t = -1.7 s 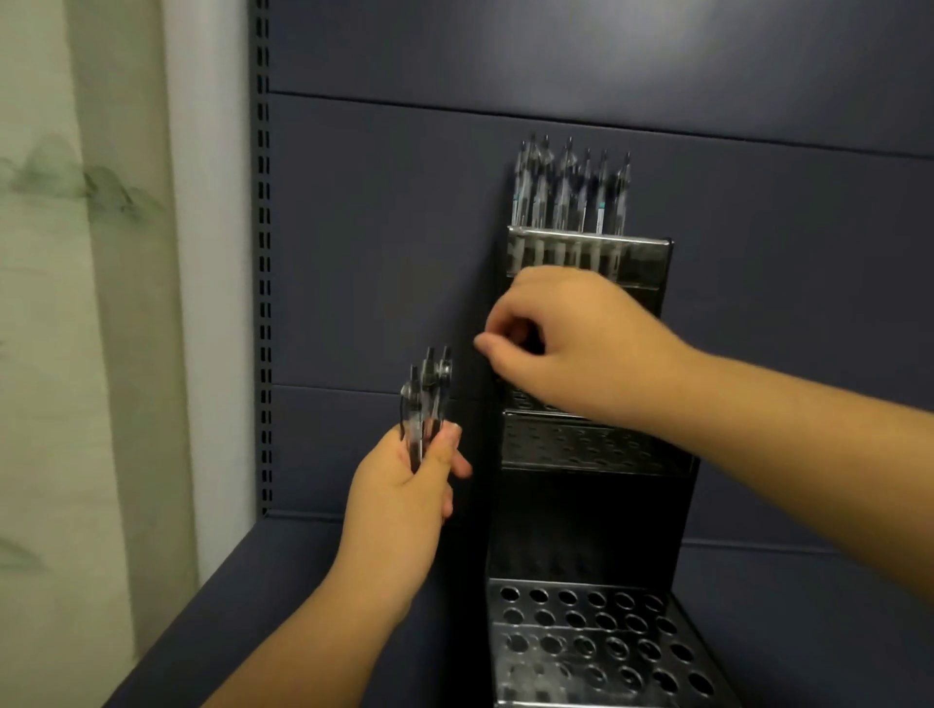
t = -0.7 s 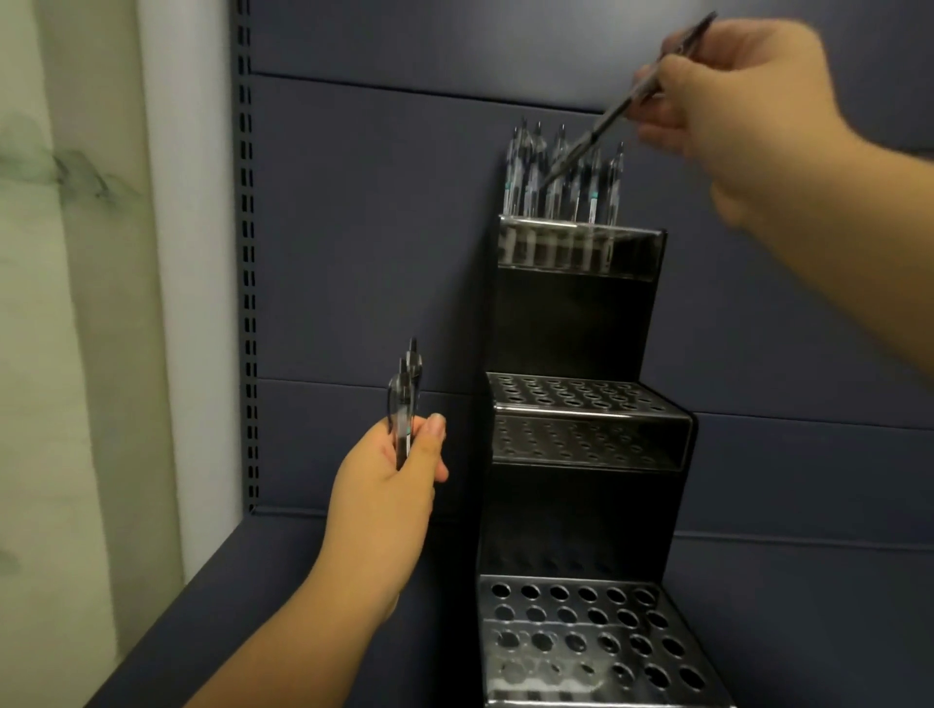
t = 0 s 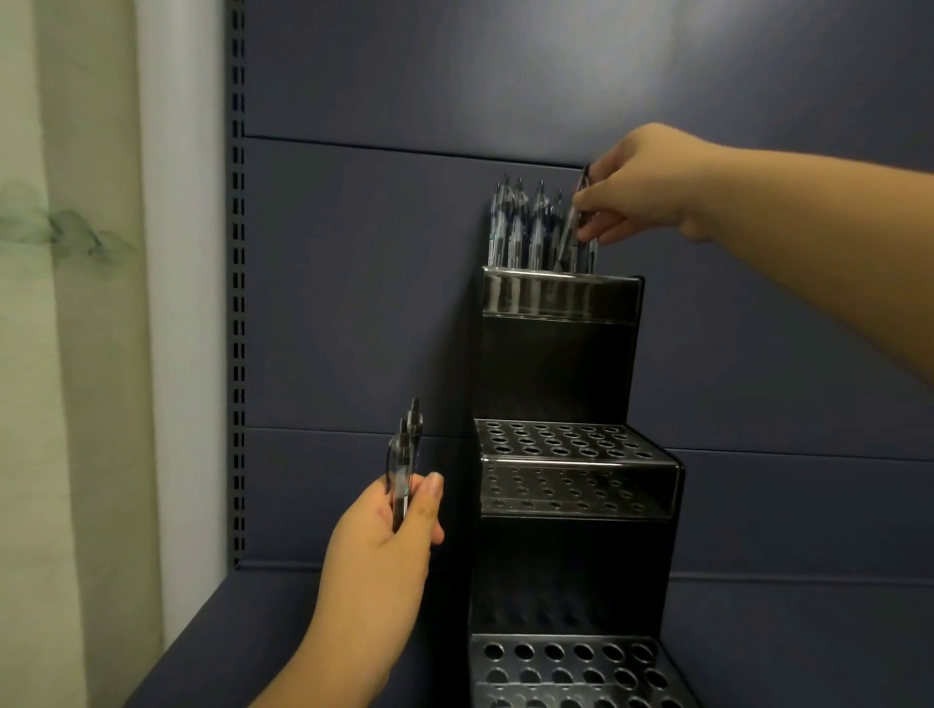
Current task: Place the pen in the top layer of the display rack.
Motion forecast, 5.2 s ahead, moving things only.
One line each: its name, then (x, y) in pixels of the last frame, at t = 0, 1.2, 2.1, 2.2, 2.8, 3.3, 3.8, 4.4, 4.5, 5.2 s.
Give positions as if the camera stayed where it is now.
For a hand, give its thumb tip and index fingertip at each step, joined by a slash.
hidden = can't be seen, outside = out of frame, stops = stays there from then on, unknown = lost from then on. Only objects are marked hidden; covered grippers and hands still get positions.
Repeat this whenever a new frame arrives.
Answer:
black and clear gel pen: (572, 222) (577, 246) hidden hidden hidden hidden hidden hidden hidden hidden
black and clear gel pen: hidden hidden (419, 406) (460, 337) (625, 184) (587, 227) (579, 252) hidden hidden hidden
black and clear gel pen: hidden hidden hidden (390, 456) (398, 466) (400, 467) (406, 467) (404, 436) (404, 436) (660, 158)
left hand: (430, 472)/(441, 495) (430, 474)/(438, 497) (425, 467)/(420, 473) (421, 475)/(419, 478) (414, 487)/(423, 521) (414, 491)/(425, 519) (418, 488)/(435, 511) (424, 449)/(453, 444) (427, 449)/(449, 443) (430, 519)/(428, 481)
right hand: (579, 203)/(586, 185) (569, 212)/(588, 219) (392, 353)/(444, 399) (452, 278)/(463, 322) (638, 139)/(633, 166) (580, 211)/(593, 232) (571, 234)/(596, 266) (393, 422)/(430, 439) (397, 427)/(421, 446) (672, 142)/(664, 159)

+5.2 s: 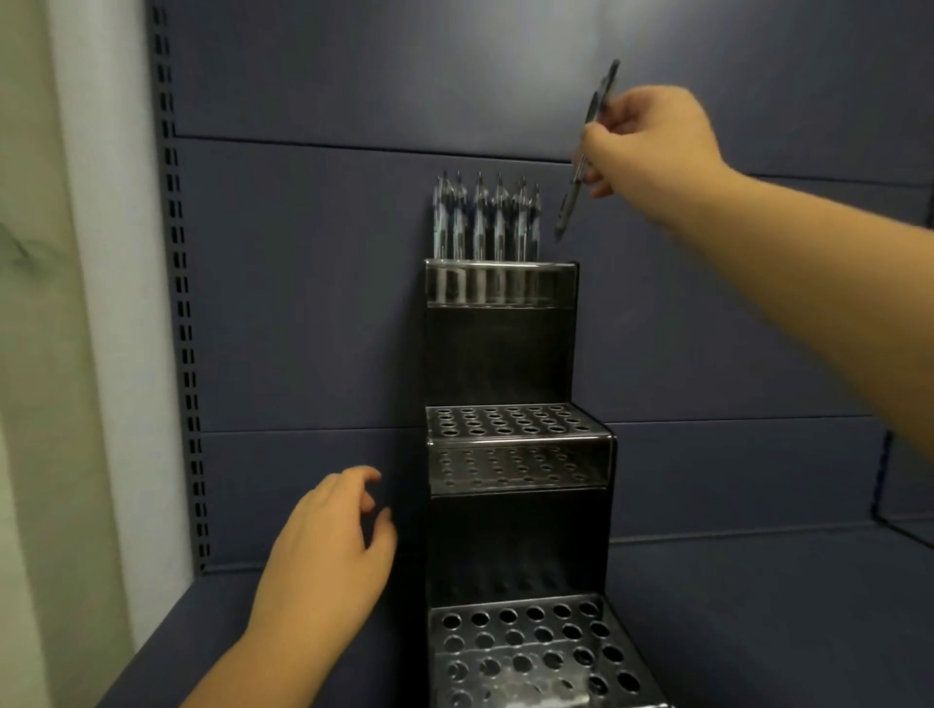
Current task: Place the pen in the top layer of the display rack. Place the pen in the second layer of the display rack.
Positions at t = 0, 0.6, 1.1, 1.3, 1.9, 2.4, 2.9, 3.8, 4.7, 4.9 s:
black and clear gel pen: (587, 149) (548, 212) (551, 223) (559, 192) (538, 235) (544, 236) (542, 235) hidden hidden hidden
left hand: (389, 507)/(385, 470) (385, 536)/(392, 512) (395, 550)/(397, 539) (402, 552)/(405, 535) (401, 546)/(402, 529) (402, 550)/(402, 544) (316, 449)/(318, 421) outside outside outside
right hand: (596, 133)/(591, 149) (547, 195)/(551, 206) (547, 213)/(555, 224) (562, 166)/(566, 175) (533, 224)/(542, 236) (541, 228)/(548, 248) (678, 342)/(680, 338) outside outside outside

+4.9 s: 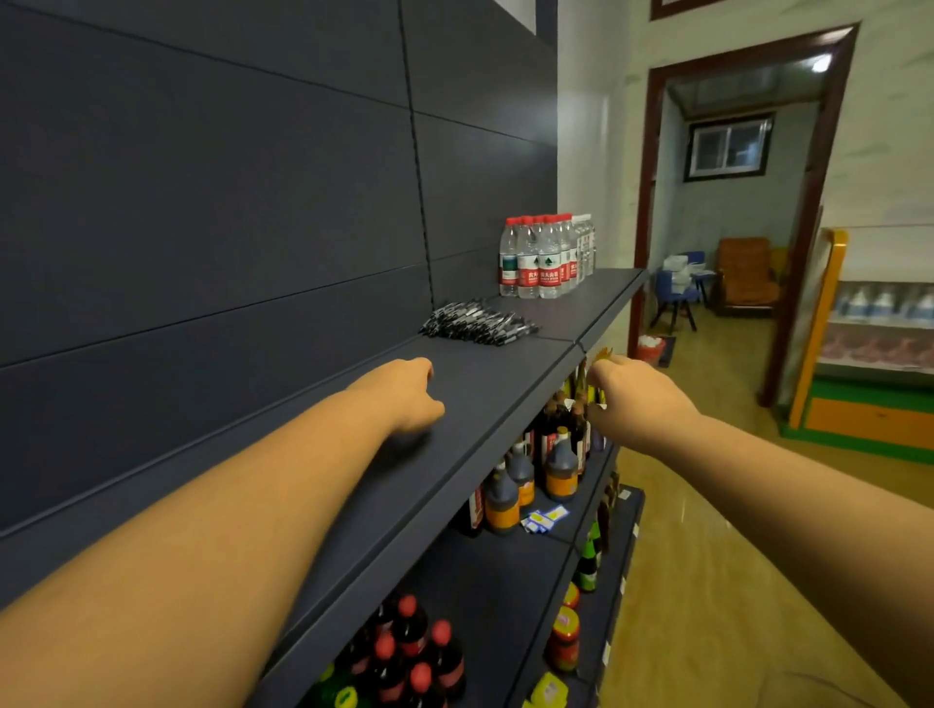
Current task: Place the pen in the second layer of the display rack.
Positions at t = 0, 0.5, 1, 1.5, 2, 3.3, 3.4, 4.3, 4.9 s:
large bunch of black gel pens: (479, 324) (479, 324) (479, 324) (479, 324) (488, 322) (488, 318) (485, 312) (444, 319) (236, 396)
left hand: (435, 404)/(428, 374) (533, 341)/(516, 329) (524, 333)/(507, 326) (511, 338)/(494, 321) (513, 328)/(512, 320) (512, 320)/(509, 316) (506, 314)/(505, 308) (473, 324)/(469, 321) (327, 405)/(320, 411)
right hand: (592, 408)/(592, 387) (605, 345)/(604, 332) (572, 305)/(570, 291) (529, 295)/(522, 289) (536, 295)/(525, 290) (537, 296)/(526, 291) (532, 296)/(522, 292) (511, 294)/(502, 293) (376, 341)/(358, 342)

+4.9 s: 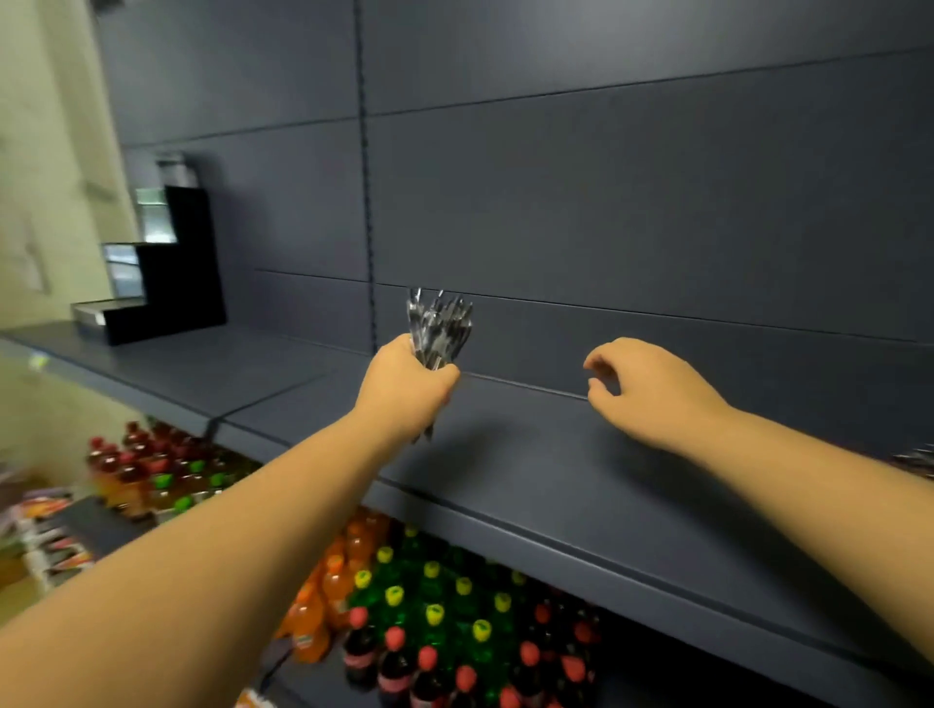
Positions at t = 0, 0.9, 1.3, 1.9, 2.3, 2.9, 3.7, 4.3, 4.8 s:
large bunch of black gel pens: (435, 343) (2, 339) outside outside (3, 284) (67, 271) (75, 266) (134, 254) (143, 277)
black and clear gel pen: hidden hidden hidden hidden hidden (41, 266) (51, 247) (98, 190) (143, 144)
left hand: (443, 376)/(434, 375) (38, 355)/(29, 364) outside outside (20, 292)/(20, 290) (70, 274)/(69, 275) (54, 269)/(74, 269) (132, 255)/(135, 257) (146, 272)/(147, 277)
right hand: (593, 377)/(587, 370) (197, 331)/(202, 323) (69, 341)/(74, 333) outside outside/(11, 275) (48, 262)/(59, 267) (69, 248)/(65, 247) (88, 176)/(85, 174) (129, 133)/(135, 139)

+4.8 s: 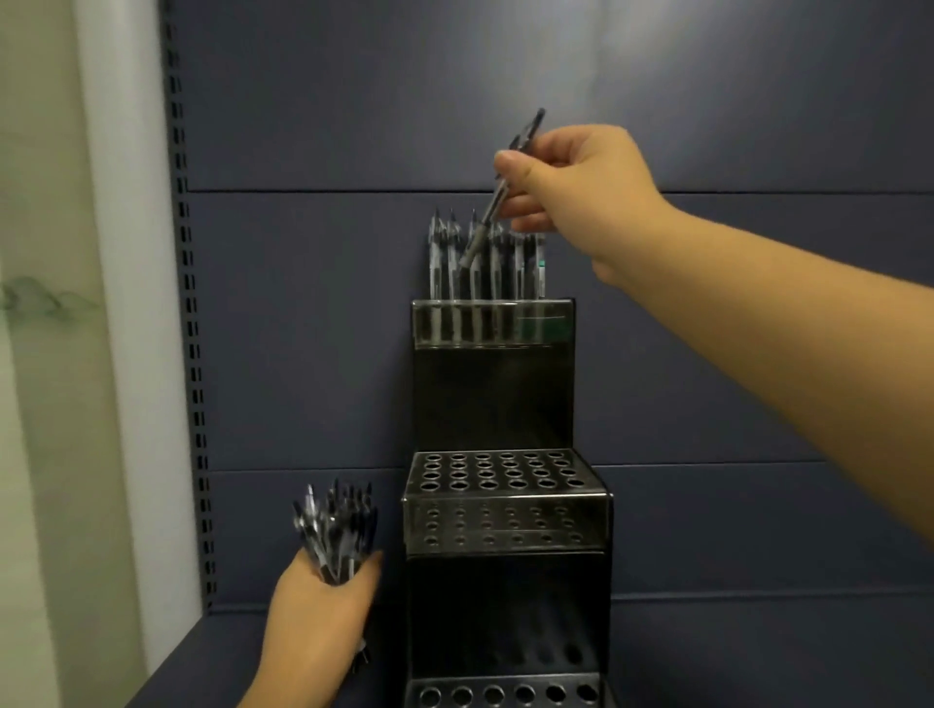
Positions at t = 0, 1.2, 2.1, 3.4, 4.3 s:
large bunch of black gel pens: (339, 547) (345, 547) (344, 548) (328, 529) (306, 512)
black and clear gel pen: (501, 191) (433, 254) (428, 268) stops
left hand: (381, 531)/(367, 546) (388, 546)/(370, 527) (388, 541)/(371, 531) (388, 540)/(375, 525) (354, 529)/(350, 525)
right hand: (504, 157)/(506, 175) (421, 227)/(440, 233) (411, 244)/(439, 275) (280, 480)/(319, 511) (297, 424)/(349, 462)

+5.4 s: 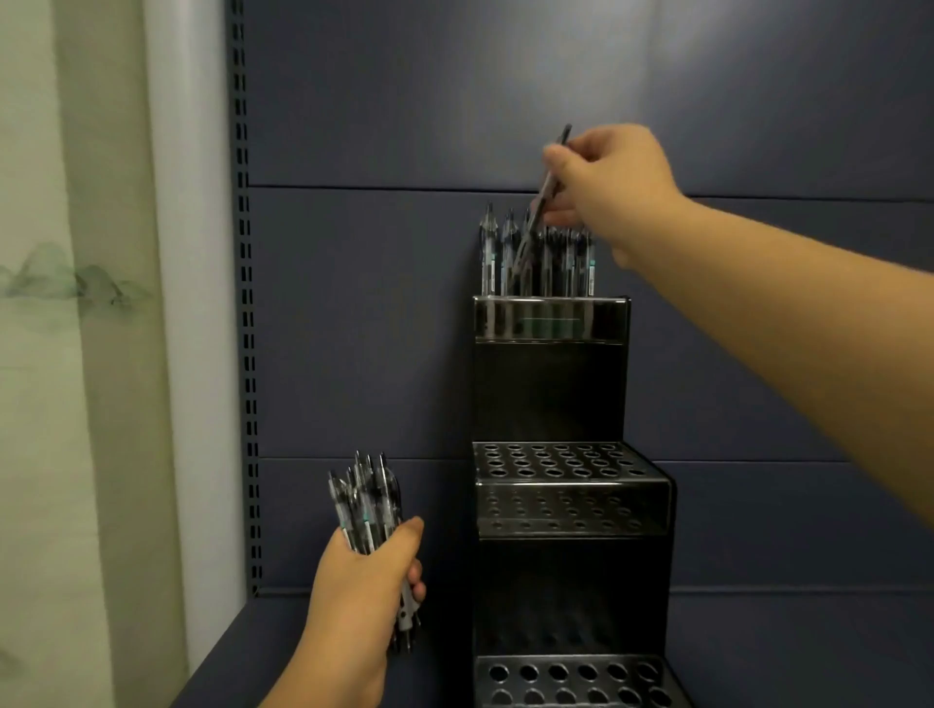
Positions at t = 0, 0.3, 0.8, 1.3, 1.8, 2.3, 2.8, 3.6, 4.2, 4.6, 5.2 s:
large bunch of black gel pens: (374, 526) (375, 525) (378, 524) (380, 514) (395, 503) (392, 502) (381, 513) (397, 523) (384, 517) (402, 512) (387, 499)
black and clear gel pen: (540, 204) (521, 219) (511, 266) stops
black and clear gel pen: hidden hidden hidden hidden hidden (468, 492) (649, 293) (548, 223) (534, 268) (531, 272) (524, 283)
left hand: (416, 520)/(397, 531) (419, 525)/(400, 535) (426, 519)/(409, 534) (431, 514)/(408, 529) (462, 521)/(447, 530) (483, 514)/(438, 487) (432, 515)/(410, 539) (448, 535)/(426, 509) (434, 528)/(419, 533) (447, 522)/(433, 532) (433, 501)/(431, 506)
right hand: (554, 149)/(551, 174) (517, 167)/(526, 193) (502, 232)/(524, 258) (450, 444)/(460, 442) (412, 480)/(426, 478) (447, 459)/(451, 474) (705, 251)/(690, 263) (546, 174)/(553, 196) (514, 228)/(537, 251) (480, 300)/(511, 304) (369, 466)/(409, 476)

